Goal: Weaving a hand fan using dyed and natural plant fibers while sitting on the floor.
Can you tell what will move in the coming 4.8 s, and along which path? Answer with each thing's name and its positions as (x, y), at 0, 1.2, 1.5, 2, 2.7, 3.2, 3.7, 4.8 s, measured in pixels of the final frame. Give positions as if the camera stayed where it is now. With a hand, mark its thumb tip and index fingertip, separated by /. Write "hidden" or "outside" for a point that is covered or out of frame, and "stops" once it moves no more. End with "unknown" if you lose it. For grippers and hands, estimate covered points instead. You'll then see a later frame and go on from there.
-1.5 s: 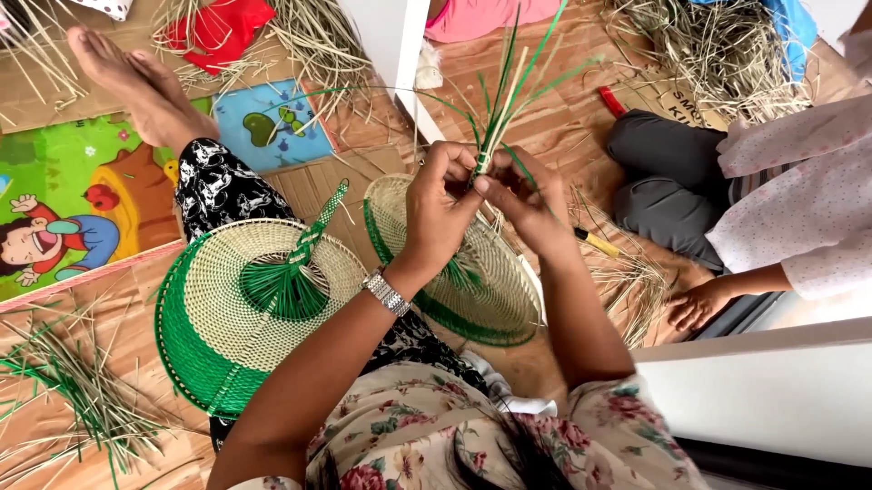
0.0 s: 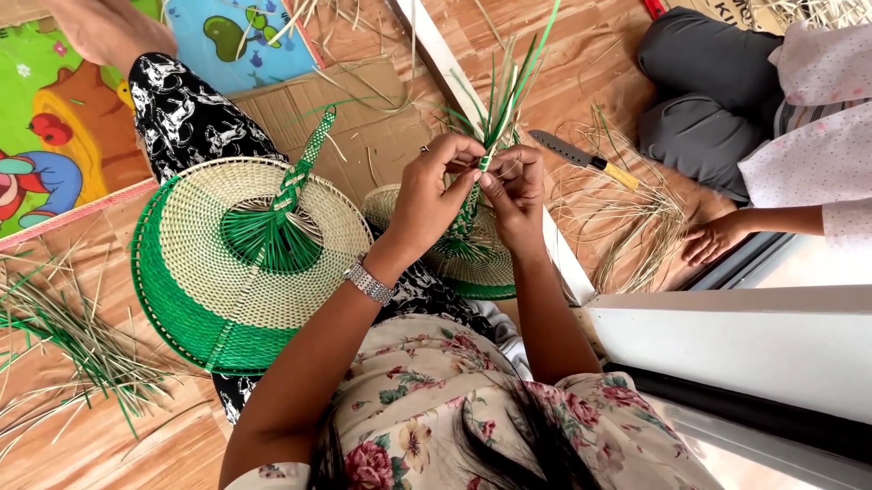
unfinished green and cream woven fan with loose fiber ends: (461, 225) (465, 213) (466, 212) (462, 221) (458, 230) (490, 208) (472, 193) (480, 191)
left hand: (479, 169)/(483, 148) (481, 145)/(495, 142) (489, 156)/(484, 152) (480, 160)/(477, 141) (494, 173)/(482, 160) (517, 155)/(514, 130) (490, 129)/(503, 108) (510, 145)/(510, 133)
right hand: (483, 174)/(505, 156) (495, 163)/(510, 151) (486, 173)/(496, 170) (480, 169)/(496, 150) (501, 187)/(498, 190) (527, 162)/(544, 133) (494, 159)/(520, 133) (507, 158)/(532, 137)

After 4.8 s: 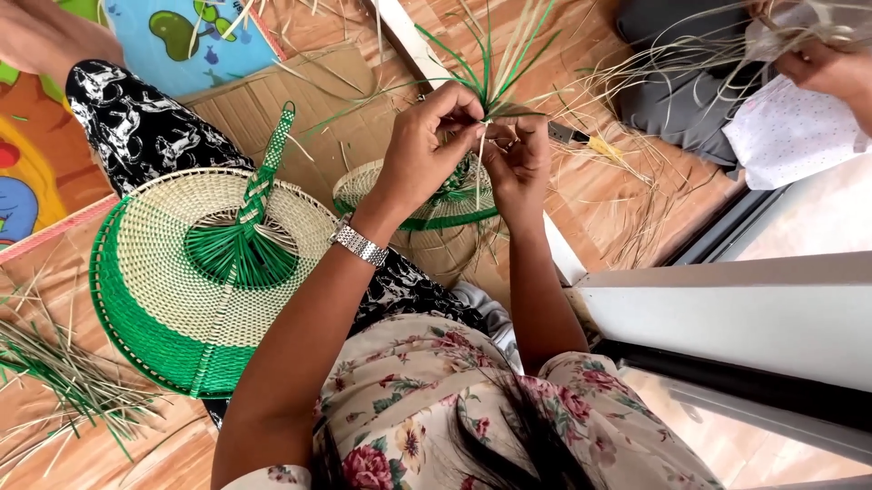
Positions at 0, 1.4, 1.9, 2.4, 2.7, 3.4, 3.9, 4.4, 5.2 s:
unfinished green and cream woven fan with loose fiber ends: (454, 184) (442, 181) (429, 175) (429, 178) (431, 182) (430, 183) (435, 182) (450, 163) (435, 178)
left hand: (480, 135)/(478, 123) (446, 130)/(445, 116) (440, 119)/(437, 113) (434, 117)/(434, 113) (438, 123)/(439, 118) (441, 131)/(439, 126) (446, 137)/(443, 127) (460, 123)/(461, 91) (446, 109)/(428, 63)
right hand: (480, 147)/(502, 124) (479, 124)/(481, 116) (466, 151)/(468, 151) (460, 131)/(481, 94) (443, 131)/(457, 126) (457, 130)/(467, 134) (460, 129)/(464, 123) (481, 101)/(496, 84) (430, 152)/(450, 152)

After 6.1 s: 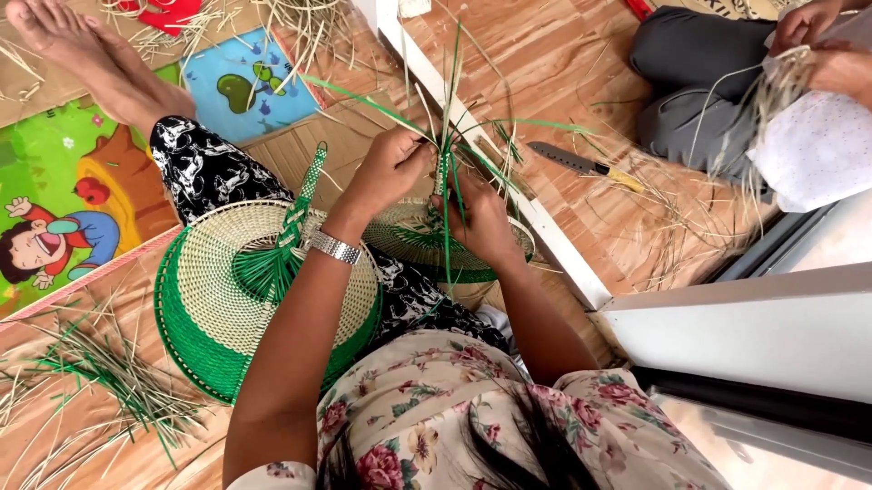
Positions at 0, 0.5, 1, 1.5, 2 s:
left hand: (426, 152)/(447, 141) (437, 147)/(434, 157) (434, 161)/(434, 156) (447, 170)/(451, 161) (445, 170)/(449, 162)
right hand: (433, 200)/(449, 197) (433, 201)/(451, 198) (435, 199)/(448, 195) (445, 168)/(454, 145) (454, 193)/(444, 181)

